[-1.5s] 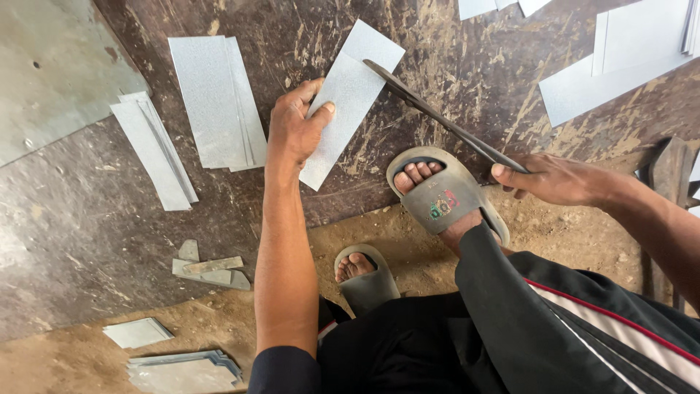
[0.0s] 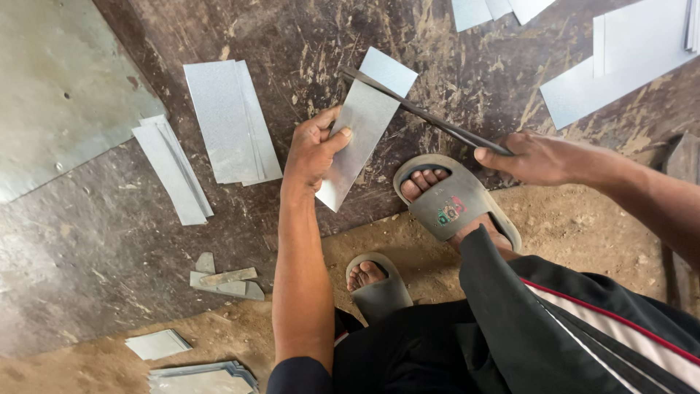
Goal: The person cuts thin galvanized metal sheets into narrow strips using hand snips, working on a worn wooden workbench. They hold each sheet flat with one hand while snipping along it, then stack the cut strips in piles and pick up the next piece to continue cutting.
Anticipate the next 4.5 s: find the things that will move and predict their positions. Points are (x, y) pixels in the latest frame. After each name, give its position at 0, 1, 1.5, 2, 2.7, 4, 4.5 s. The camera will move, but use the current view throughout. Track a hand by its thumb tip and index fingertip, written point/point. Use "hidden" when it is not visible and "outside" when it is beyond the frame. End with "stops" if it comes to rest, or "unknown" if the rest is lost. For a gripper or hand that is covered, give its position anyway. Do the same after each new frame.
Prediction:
long-handled metal snips: (421, 113) (442, 147) stops
rectangular galvanized metal piece: (355, 142) (206, 129) (318, 107) (313, 112) stops
small metal offcut: (389, 71) (392, 63) (408, 72) (685, 41) (683, 45) hidden hidden
long galvanized metal strip: (530, 9) (530, 9) (530, 9) (530, 9) (530, 9) outside outside
left hand: (348, 136)/(346, 110) (193, 130)/(176, 124) (304, 102)/(297, 100) (304, 106)/(295, 106) (305, 111)/(295, 108) (305, 110)/(297, 112) (304, 110)/(295, 106)
right hand: (485, 155)/(514, 172) (400, 89)/(416, 79) (419, 84)/(428, 67) (654, 28)/outside unknown

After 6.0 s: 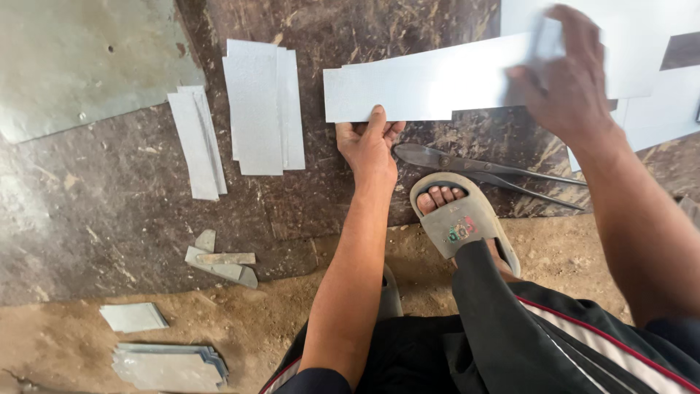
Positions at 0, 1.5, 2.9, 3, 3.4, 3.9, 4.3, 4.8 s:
rectangular galvanized metal piece: (388, 96) (389, 87) (391, 86) (391, 85) (390, 86) (363, 106) (336, 112) (341, 114)
long galvanized metal strip: (498, 72) (501, 70) (500, 70) (499, 69) (498, 69) (486, 73) (444, 60) (423, 56)
left hand: (378, 111)/(370, 103) (358, 111)/(342, 111) (348, 110)/(331, 108) (347, 110)/(331, 108) (346, 111)/(332, 108) (399, 106)/(390, 80) (366, 108)/(338, 74) (364, 105)/(337, 77)
right hand: (505, 79)/(539, 82) (458, 113)/(471, 84) (433, 116)/(448, 99) (431, 117)/(445, 97) (432, 116)/(444, 98) (424, 113)/(432, 110) (505, 184)/(528, 149) (537, 211)/(565, 209)

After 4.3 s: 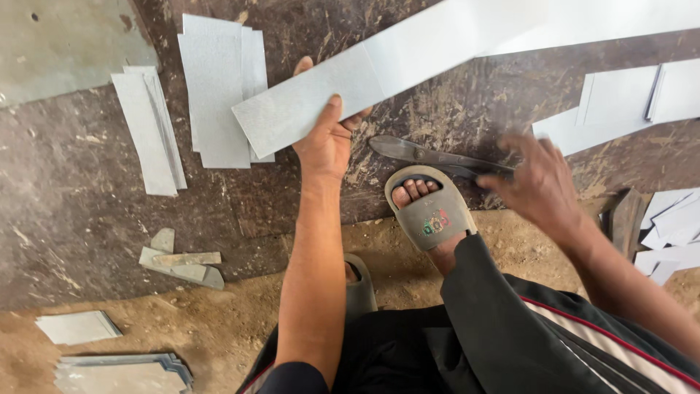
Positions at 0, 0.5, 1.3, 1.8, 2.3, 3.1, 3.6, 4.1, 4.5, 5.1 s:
long-handled metal snips: (440, 158) (454, 166) (470, 149) (452, 139) (445, 136) (433, 120) (442, 135) (485, 180) stops
rectangular galvanized metal piece: (308, 101) (312, 103) (324, 101) (344, 99) (343, 100) (345, 104) (330, 100) (198, 74) (214, 89) (191, 86)
long galvanized metal strip: (421, 49) (400, 44) (422, 34) (447, 28) (468, 18) (472, 18) (457, 27) (451, 39) (452, 47) (465, 31)
left hand: (340, 98)/(310, 59) (337, 95)/(308, 63) (353, 95)/(320, 69) (372, 93)/(337, 68) (372, 94)/(337, 69) (371, 98)/(337, 72) (358, 94)/(326, 60) (220, 106)/(209, 84) (205, 104)/(180, 84) (178, 92)/(168, 95)
right hand: (476, 177)/(498, 142) (503, 203)/(528, 201) (506, 209)/(493, 215) (477, 199)/(478, 187) (471, 195)/(482, 218) (457, 179)/(466, 201) (466, 189)/(483, 210) (477, 64)/(499, 32) (473, 66)/(500, 31) (482, 52)/(510, 52)

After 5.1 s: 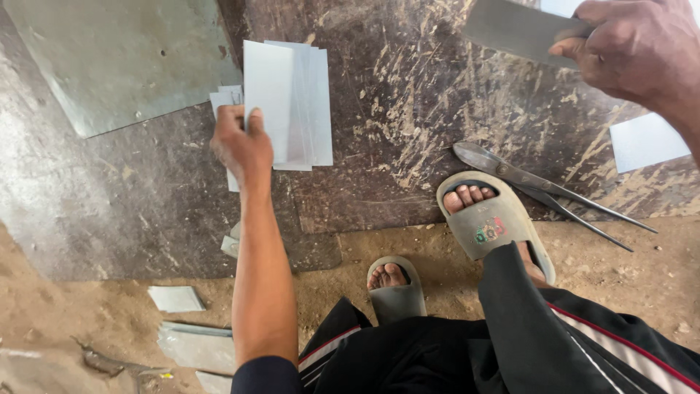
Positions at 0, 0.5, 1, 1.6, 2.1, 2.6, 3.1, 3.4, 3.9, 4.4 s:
long-handled metal snips: (530, 182) (530, 182) (530, 182) (530, 182) (530, 182) (530, 182) (524, 184) (578, 206) (537, 162) (536, 161)
rectangular galvanized metal piece: (268, 101) (453, 69) (507, 159) (456, 127) (457, 133) (412, 120) (414, 124) (416, 122) (439, 123) (443, 122)
long galvanized metal strip: (530, 31) (473, 116) (556, 183) (462, 136) (462, 142) (447, 95) (447, 104) (445, 102) (460, 105) (465, 105)
left hand: (257, 106)/(249, 109) (449, 101)/(435, 92) (488, 148)/(517, 77) (473, 134)/(450, 69) (484, 125)/(454, 78) (441, 137)/(404, 85) (439, 150)/(413, 93) (435, 146)/(411, 96) (443, 156)/(422, 98) (444, 156)/(430, 95)
right hand: (551, 51)/(586, 49) (481, 96)/(479, 98) (542, 133)/(515, 141) (423, 155)/(432, 90) (422, 155)/(424, 97) (573, 226)/(601, 223) (592, 237)/(608, 232) (596, 268)/(621, 284) (555, 222)/(554, 234) (548, 218)/(562, 239)

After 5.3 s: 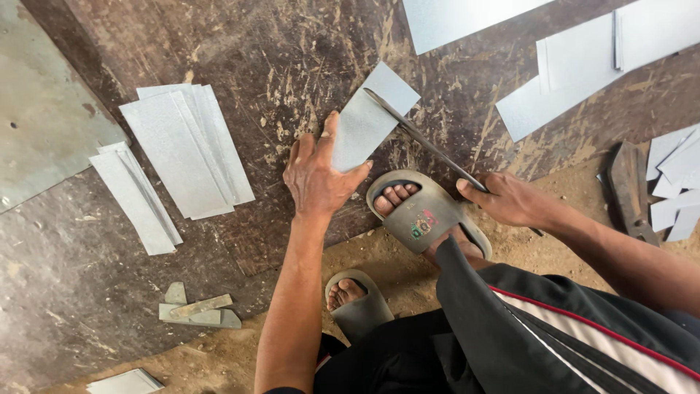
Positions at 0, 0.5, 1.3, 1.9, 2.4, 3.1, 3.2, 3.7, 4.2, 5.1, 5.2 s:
long-handled metal snips: (429, 146) (427, 141) (457, 176) (457, 176) (457, 176) (457, 176) (457, 176) (457, 176) (457, 176) (601, 239) (601, 222)
rectangular galvanized metal piece: (357, 134) (364, 137) (287, 145) (279, 145) (170, 145) (183, 156) stops
small metal offcut: (393, 88) (400, 93) (395, 93) (395, 93) (389, 89) (427, 105) (477, 104) outside hidden hidden hidden
left hand: (366, 167)/(334, 113) (371, 170)/(336, 116) (249, 151)/(309, 112) (243, 149)/(300, 105) (211, 154)/(133, 158) (290, 154)/(278, 125) (275, 175)/(268, 152) (270, 259)/(260, 236) (266, 246)/(269, 226) (276, 257)/(278, 237) (297, 254)/(299, 232)
right hand: (462, 185)/(485, 204) (460, 180)/(478, 201) (502, 162)/(507, 160) (429, 134)/(454, 133) (401, 106)/(413, 98) (423, 116)/(432, 100) (468, 112)/(474, 101) outside (530, 223)/(544, 207) (575, 286)/(588, 295) (553, 302)/(566, 306)

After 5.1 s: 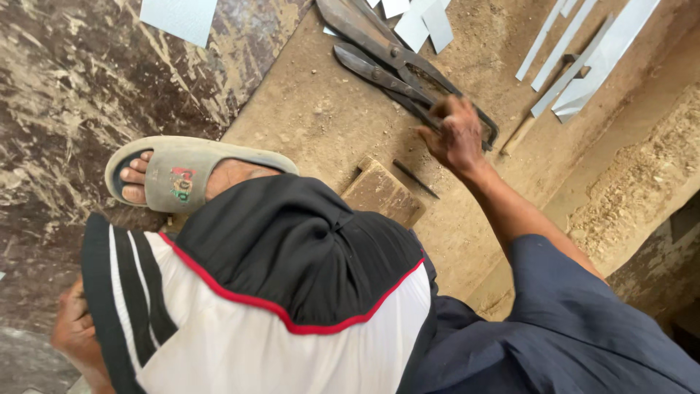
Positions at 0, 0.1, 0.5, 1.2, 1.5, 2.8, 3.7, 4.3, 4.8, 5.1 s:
long-handled metal snips: (396, 86) (380, 62) stops
rectangular galvanized metal piece: outside outside outside outside outside outside (61, 132) (60, 147) stops
thin dark metal scriber: (416, 180) (417, 181) (360, 127) outside (123, 80) (83, 36) (172, 4) (86, 65) (102, 86) (104, 86)
narrow galvanized metal strip: outside outside outside outside outside outside (42, 30) outside outside outside
left hand: (110, 301)/(94, 283) (116, 288)/(99, 268) (82, 262)/(59, 254) outside outside outside (35, 129)/(9, 119) (58, 198)/(3, 182) (52, 193)/(7, 184) (53, 188)/(4, 182)
right hand: (419, 139)/(432, 139) (411, 164)/(422, 160) (197, 161)/(213, 150) (215, 15)/(251, 22) (134, 94)/(142, 77) (92, 67)/(93, 62) (172, 25)/(170, 23) (104, 99)/(76, 69) (124, 108)/(79, 76) (130, 106)/(87, 76)

